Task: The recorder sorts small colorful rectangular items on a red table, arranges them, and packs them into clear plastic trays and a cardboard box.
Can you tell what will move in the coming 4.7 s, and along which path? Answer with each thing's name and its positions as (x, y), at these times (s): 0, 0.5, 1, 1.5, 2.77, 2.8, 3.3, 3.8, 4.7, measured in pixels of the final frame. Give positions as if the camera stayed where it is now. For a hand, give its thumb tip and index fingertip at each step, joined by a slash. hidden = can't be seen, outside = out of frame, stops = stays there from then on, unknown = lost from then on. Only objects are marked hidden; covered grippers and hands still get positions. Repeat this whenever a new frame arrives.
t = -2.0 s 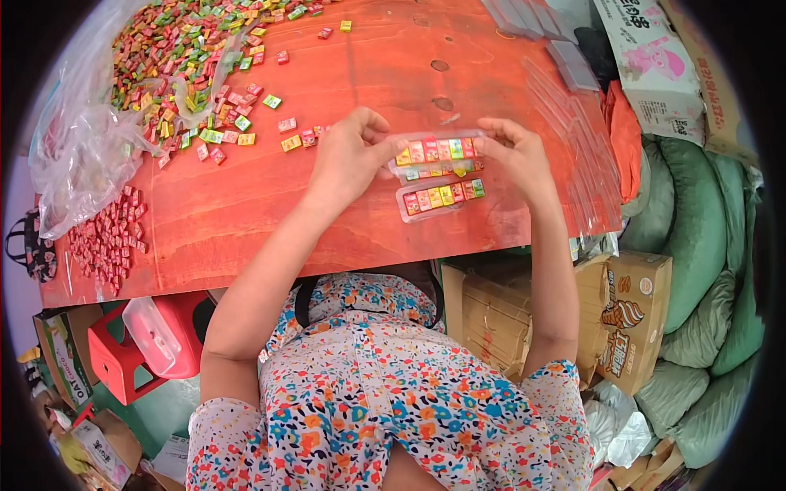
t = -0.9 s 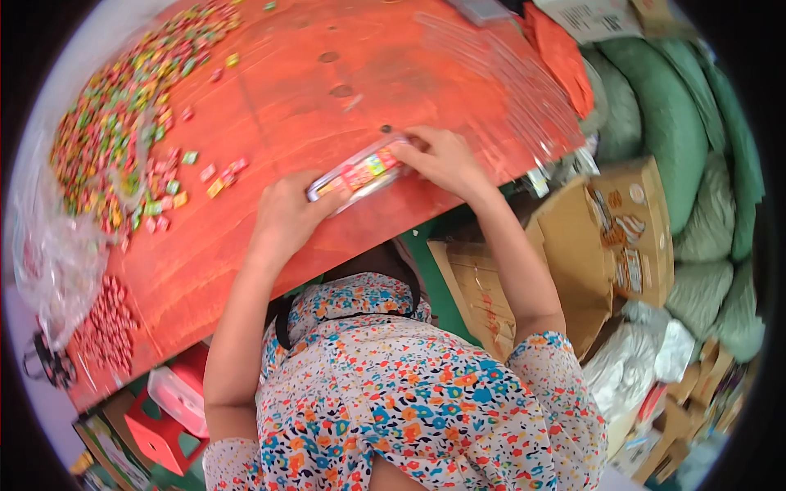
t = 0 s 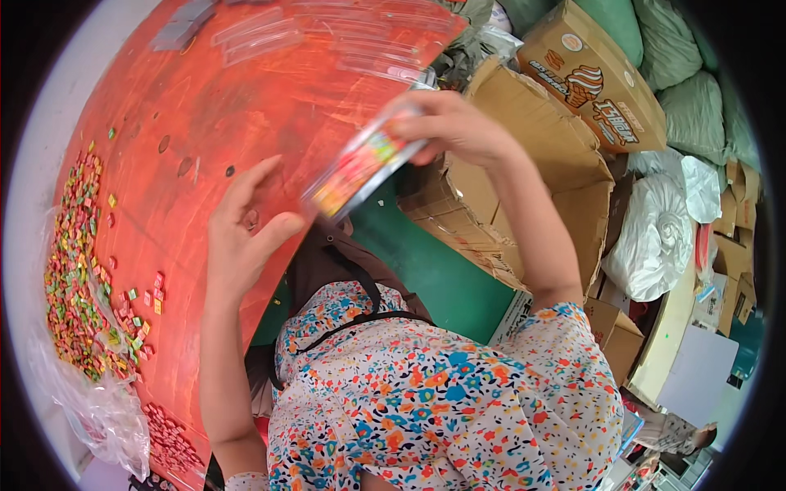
clear tray of candies: (360, 166) (483, 157) (447, 176) (441, 178) hidden hidden hidden hidden hidden
clear plastic tray: hidden hidden hidden hidden hidden hidden hidden (253, 91) (168, 141)
left hand: (301, 217)/(276, 165) (347, 213)/(338, 158) (345, 220)/(337, 160) unknown
right hand: (388, 126)/(378, 122) (503, 159)/(498, 160) (456, 173)/(455, 177) (448, 184)/(440, 166) (285, 146)/(269, 137) (280, 150)/(265, 142) (286, 91)/(278, 77) (277, 96)/(271, 85) (197, 166)/(184, 136)

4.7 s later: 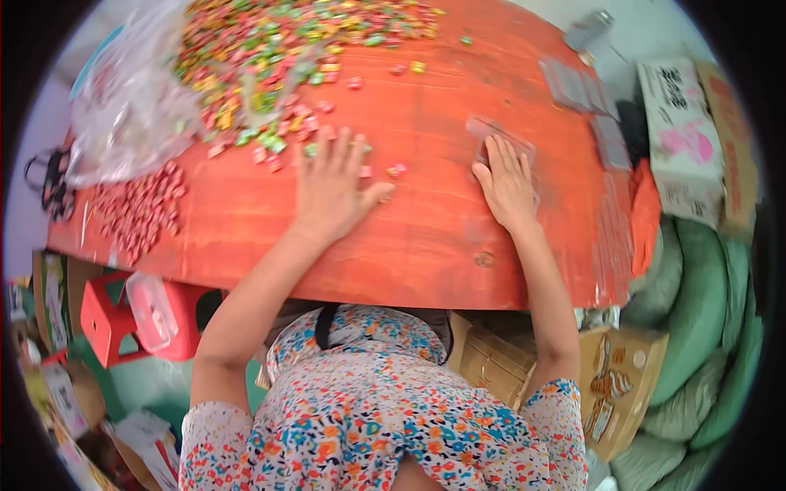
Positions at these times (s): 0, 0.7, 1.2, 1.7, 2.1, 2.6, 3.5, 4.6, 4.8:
clear plastic tray: (501, 137) (443, 123) stops
pink wrapped candy: hidden hidden (300, 248) (300, 248) (300, 248) (315, 249) (325, 244) stops
yellow wrapped candy: hidden hidden (371, 225) (371, 225) (369, 228) (366, 233) (351, 240) stops
green wrapped candy: hidden hidden (361, 208) (361, 208) (361, 208) (371, 215) (369, 228) (364, 239) (364, 239)
pink wrapped candy: hidden hidden hidden (378, 207) (378, 207) (378, 207) hidden (390, 229) (391, 227)
left hand: (383, 186)/(357, 136) (320, 209)/(284, 154) (330, 250)/(302, 189) (300, 255)/(301, 230) (307, 253)/(301, 231) (332, 264)/(314, 244) (306, 234)/(302, 210) (309, 260)/(308, 238) (309, 258)/(308, 237)
right hand: (474, 165)/(490, 138) (294, 158)/(288, 133) (391, 201)/(389, 181) (399, 235)/(396, 213) (353, 253)/(340, 236) (382, 240)/(369, 225) (385, 233)/(371, 214) (403, 231)/(388, 214) (402, 233)/(391, 213)

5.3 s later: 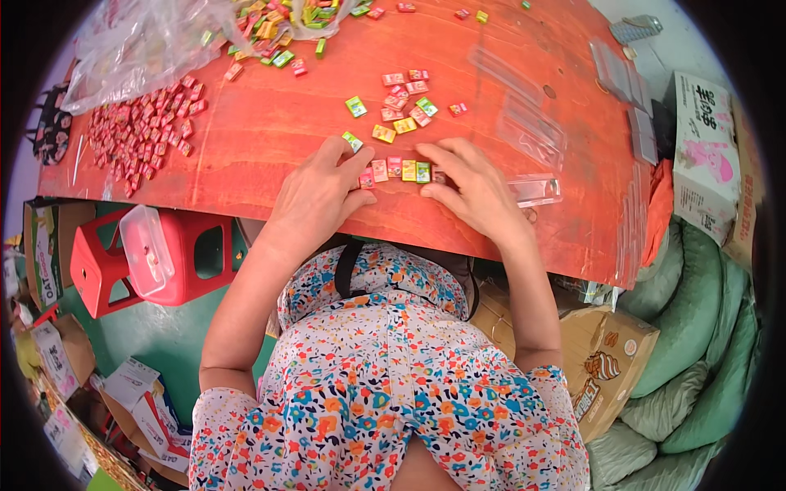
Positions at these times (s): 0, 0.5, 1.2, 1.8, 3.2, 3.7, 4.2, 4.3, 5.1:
clear plastic tray: (532, 190) (522, 188) (517, 172) hidden (517, 170) stops
red wrapped candy: (394, 167) (394, 167) (391, 168) (482, 171) hidden hidden hidden hidden hidden
yellow wrapped candy: (409, 171) (409, 171) (406, 170) (494, 177) hidden hidden hidden hidden hidden
green wrapped candy: (422, 172) (422, 172) (420, 171) (504, 180) hidden hidden hidden hidden hidden
green wrapped candy: (352, 141) (352, 141) (352, 141) (352, 141) (352, 141) (357, 144) (373, 157) hidden hidden
yellow wrapped candy: (383, 134) (383, 134) (383, 134) (383, 134) (383, 134) (383, 134) (383, 134) (392, 134) (366, 155)
yellow wrapped candy: (404, 125) (404, 125) (404, 125) (404, 125) (404, 125) (404, 125) (404, 125) (404, 125) (412, 158)
left hand: (365, 196)/(366, 153) (364, 193)/(363, 153) (371, 194)/(367, 158) (463, 182)/(455, 166) (474, 230)/(484, 157) (359, 151)/(350, 124) (388, 158)/(376, 125) (392, 152)/(379, 123) (384, 182)/(356, 171)
right hand: (427, 188)/(425, 151) (512, 214)/(509, 189) (432, 194)/(431, 156) (492, 190)/(494, 167) (498, 216)/(517, 164) (424, 139)/(415, 119) (461, 120)/(448, 102) (464, 119)/(451, 103) (427, 162)/(411, 140)

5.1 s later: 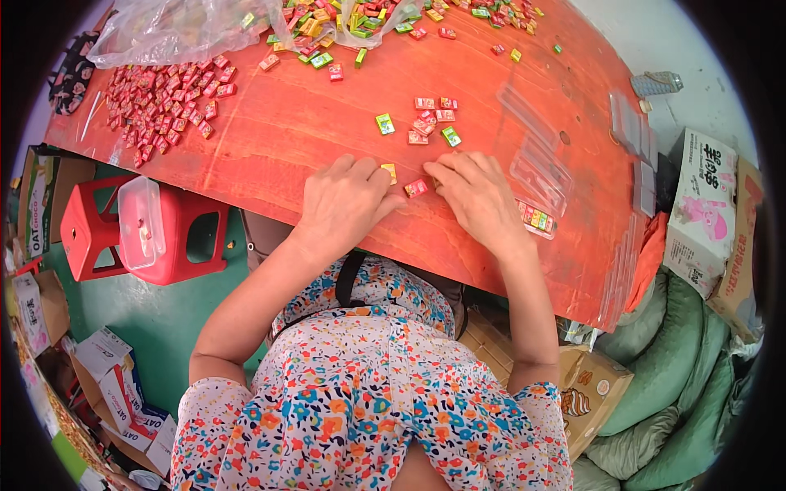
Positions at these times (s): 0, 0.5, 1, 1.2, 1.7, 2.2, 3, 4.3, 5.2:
green wrapped candy: hidden hidden (375, 206) (376, 197) (378, 176) (378, 176) hidden hidden (518, 169)
yellow wrapped candy: (388, 173) (398, 176) (398, 180) (398, 180) (398, 180) (398, 180) (398, 180) (393, 180) (533, 176)
yellow wrapped candy: (433, 186) (432, 203) (425, 184) (425, 184) (425, 184) (425, 184) (425, 184) (417, 186) (545, 187)
red wrapped candy: (415, 188) (415, 188) (415, 188) (415, 188) (415, 188) (415, 188) (415, 188) (415, 183) (552, 182)
pink wrapped candy: hidden (458, 160) (450, 179) (447, 187) (437, 185) (437, 185) (437, 185) hidden (548, 192)
green wrapped candy: (451, 136) (451, 136) (451, 136) (451, 136) (450, 145) (461, 190) (449, 185) hidden (558, 198)
green wrapped candy: (384, 124) (384, 124) (384, 124) (384, 124) (391, 130) (355, 163) hidden (348, 135) (348, 135)
left hand: (398, 202)/(374, 186) (392, 184)/(391, 167) (379, 210)/(380, 181) (374, 198)/(378, 170) (382, 142)/(393, 116) (348, 170)/(360, 147) (433, 135)/(412, 112) (377, 193)/(380, 163) (508, 182)/(519, 152)
right hand: (442, 189)/(432, 166) (431, 211)/(430, 191) (462, 178)/(454, 157) (447, 196)/(446, 174) (453, 154)/(448, 133) (457, 200)/(457, 176) (452, 189)/(457, 163) (418, 201)/(421, 171) (540, 200)/(550, 180)

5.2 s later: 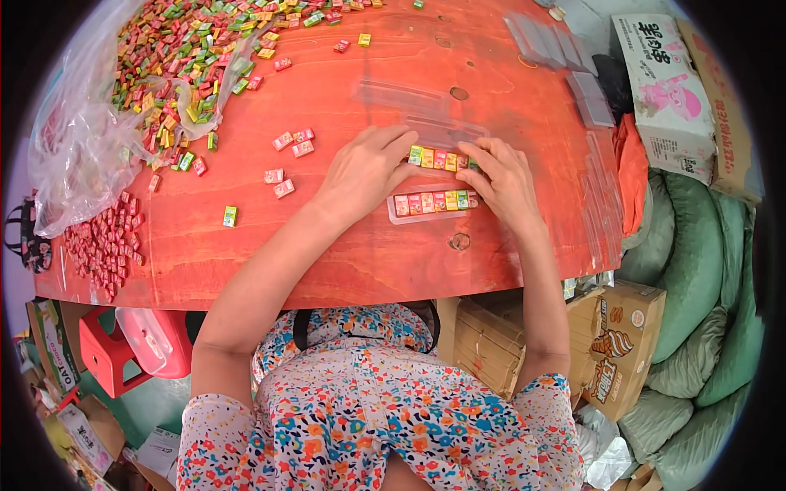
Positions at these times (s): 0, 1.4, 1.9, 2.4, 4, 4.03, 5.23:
clear plastic tray: (432, 204) (447, 208) hidden hidden (454, 207) stops
clear plastic tray: (440, 158) (448, 176) (469, 177) stops
white candy piece: hidden hidden hidden hidden (268, 163) (268, 161) (215, 316)
left hand: (411, 174)/(410, 136) (442, 215)/(433, 166) (259, 225)/(249, 197) (272, 227)/(260, 199) (271, 193)/(263, 173) (276, 194)/(267, 174) (198, 311)/(208, 311)
right hand: (461, 172)/(463, 147) (464, 218)/(473, 169) (357, 157)/(346, 121) (203, 62)/(200, 51) (301, 179)/(291, 158) (301, 181)/(291, 160) (260, 332)/(245, 323)

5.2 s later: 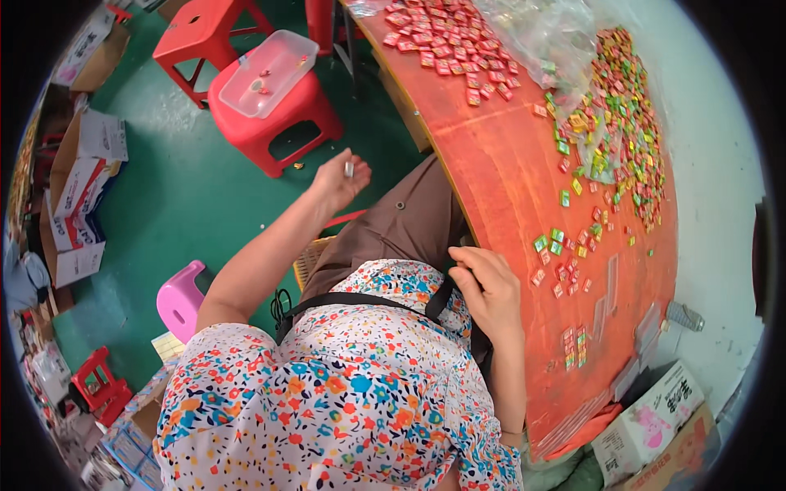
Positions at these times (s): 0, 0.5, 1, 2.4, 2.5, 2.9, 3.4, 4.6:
pink wrapped candy: (538, 277) (538, 277) (535, 276) (531, 277) (531, 272) stops
red wrapped candy: hidden (561, 272) (561, 272) (556, 267) (550, 267) (531, 273) stops
green wrapped candy: (540, 243) (540, 243) (539, 244) hidden hidden hidden hidden (524, 256)
left hand: (345, 146)/(353, 158) (358, 111)/(369, 114) (525, 243)/(548, 235) (521, 278)/(533, 267) (519, 275)/(529, 263) (516, 267)/(526, 256) (538, 259)/(546, 249) (512, 237)/(523, 227)
right hand: (452, 269)/(456, 252) (483, 280)/(489, 265) (523, 286)/(543, 273) (553, 277)/(558, 276) (547, 274)/(553, 277) (538, 289)/(547, 280) (543, 301)/(555, 286) (544, 291)/(557, 282)

